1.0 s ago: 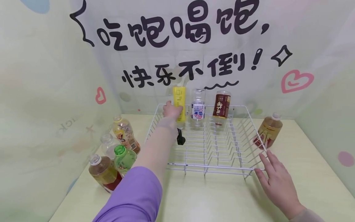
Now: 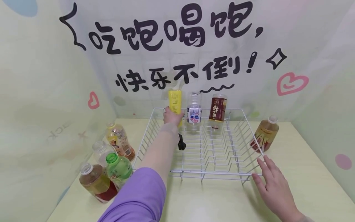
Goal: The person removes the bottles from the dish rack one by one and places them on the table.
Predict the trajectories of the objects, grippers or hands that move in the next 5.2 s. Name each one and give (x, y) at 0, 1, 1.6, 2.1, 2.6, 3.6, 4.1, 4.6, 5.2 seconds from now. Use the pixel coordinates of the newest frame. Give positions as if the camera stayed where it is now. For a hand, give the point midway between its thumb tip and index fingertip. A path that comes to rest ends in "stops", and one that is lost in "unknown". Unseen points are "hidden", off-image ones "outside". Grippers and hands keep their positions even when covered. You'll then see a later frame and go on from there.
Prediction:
yellow-label plastic bottle: (176, 107) (175, 98) (191, 103) (200, 116) (202, 121) (205, 123) (213, 120) (228, 112) (261, 110)
left hand: (171, 110) (169, 102) (179, 105) (187, 113) (192, 119) (197, 120) (204, 121) (202, 116) (191, 168)
right hand: (250, 166) (250, 166) (250, 165) (230, 138) (209, 123) (207, 123) (218, 121) (237, 116) (265, 118)

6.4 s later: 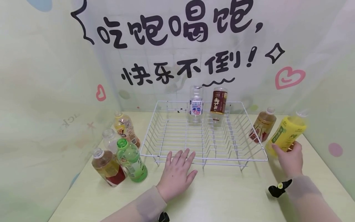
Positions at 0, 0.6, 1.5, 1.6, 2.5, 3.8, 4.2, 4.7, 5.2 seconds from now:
yellow-label plastic bottle: (288, 133) (280, 139) (280, 139) (280, 138) (276, 136) stops
maroon-label plastic bottle: (218, 104) (218, 104) (218, 104) (218, 104) (218, 104) (218, 104) (207, 99) stops
right hand: (277, 142) (271, 147) (272, 148) (273, 148) (273, 108) (215, 95) (219, 89) stops

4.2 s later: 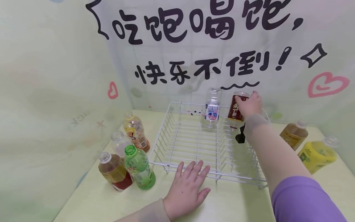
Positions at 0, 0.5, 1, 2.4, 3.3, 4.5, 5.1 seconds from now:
maroon-label plastic bottle: (236, 110) (236, 110) (238, 109) (243, 109) (226, 122) (223, 139) (244, 140)
right hand: (241, 92) (238, 95) (240, 94) (247, 93) (229, 107) (219, 137) (241, 140)

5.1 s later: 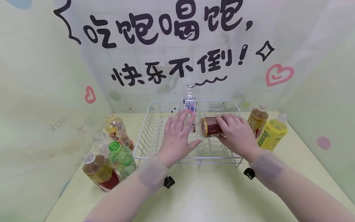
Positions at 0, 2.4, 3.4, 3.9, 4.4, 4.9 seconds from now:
maroon-label plastic bottle: (214, 127) (281, 158) stops
left hand: (192, 128) (163, 154) (160, 156) (161, 156) (161, 155) (163, 148)
right hand: (213, 127) (299, 163) unknown

